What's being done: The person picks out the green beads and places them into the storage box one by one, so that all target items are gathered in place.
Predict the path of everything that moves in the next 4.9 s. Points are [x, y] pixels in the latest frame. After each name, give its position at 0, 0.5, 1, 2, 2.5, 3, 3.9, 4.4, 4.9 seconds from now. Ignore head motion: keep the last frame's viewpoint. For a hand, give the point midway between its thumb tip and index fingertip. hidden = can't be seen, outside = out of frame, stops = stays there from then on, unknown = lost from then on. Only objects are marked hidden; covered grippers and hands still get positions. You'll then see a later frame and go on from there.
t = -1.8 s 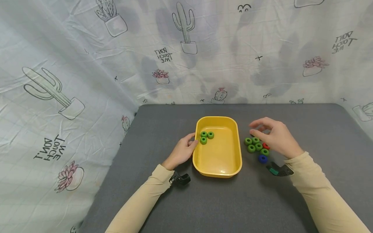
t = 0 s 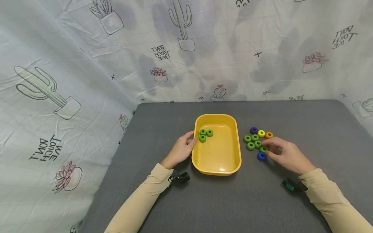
green bead: [263, 150] [266, 150] [268, 152] [268, 152] [267, 150] [263, 147] [248, 134] [236, 130] [226, 128]
right hand: [263, 150] [265, 154] [266, 156] [266, 153] [264, 152] [260, 149] [245, 136] [233, 131] [224, 129]

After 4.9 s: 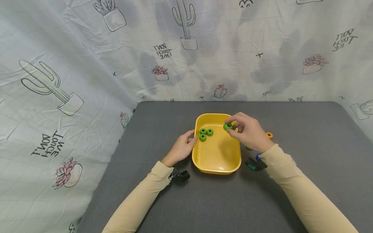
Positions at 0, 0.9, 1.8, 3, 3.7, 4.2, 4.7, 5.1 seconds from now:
green bead: [228, 127] [213, 124] [210, 132] [209, 137] stops
right hand: [225, 128] [210, 125] [206, 134] [207, 136] [223, 127] [245, 133] [256, 144] [258, 145]

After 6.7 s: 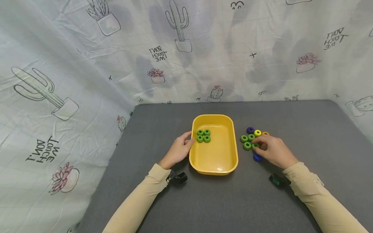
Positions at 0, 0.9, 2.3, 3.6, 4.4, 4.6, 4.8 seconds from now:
green bead: [255, 146] [255, 143] [253, 141] [248, 138] [235, 130] [230, 128] [226, 126]
right hand: [253, 147] [253, 145] [251, 142] [245, 141] [232, 132] [228, 131] [223, 129]

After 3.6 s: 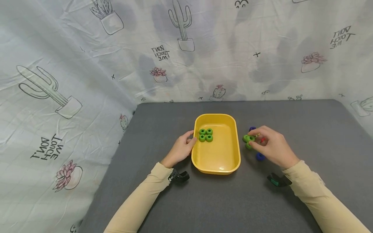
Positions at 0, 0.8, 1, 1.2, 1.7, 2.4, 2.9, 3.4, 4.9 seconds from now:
green bead: [251, 138] [238, 130] [233, 128] [228, 126] [214, 126] [204, 133] [201, 140] [201, 141] [201, 144]
right hand: [248, 141] [235, 132] [230, 130] [226, 129] [212, 127] [201, 135] [199, 142] [198, 144] [223, 130]

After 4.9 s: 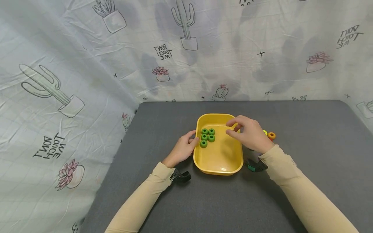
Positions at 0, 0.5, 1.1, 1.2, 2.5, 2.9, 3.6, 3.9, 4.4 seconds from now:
right hand: [226, 130] [243, 131] [251, 142] [252, 144] [249, 148] [249, 149] [250, 148] [252, 146] [253, 143]

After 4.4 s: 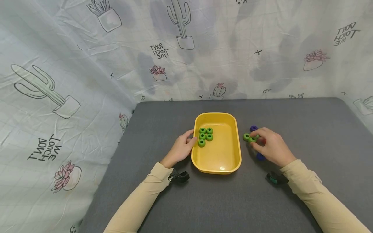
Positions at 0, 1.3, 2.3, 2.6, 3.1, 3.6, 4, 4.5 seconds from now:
green bead: [252, 140] [252, 136] [235, 130] [226, 129] [215, 131] [209, 134] [207, 139] [208, 142]
right hand: [250, 142] [251, 138] [232, 132] [224, 132] [212, 132] [206, 135] [205, 141] [205, 145]

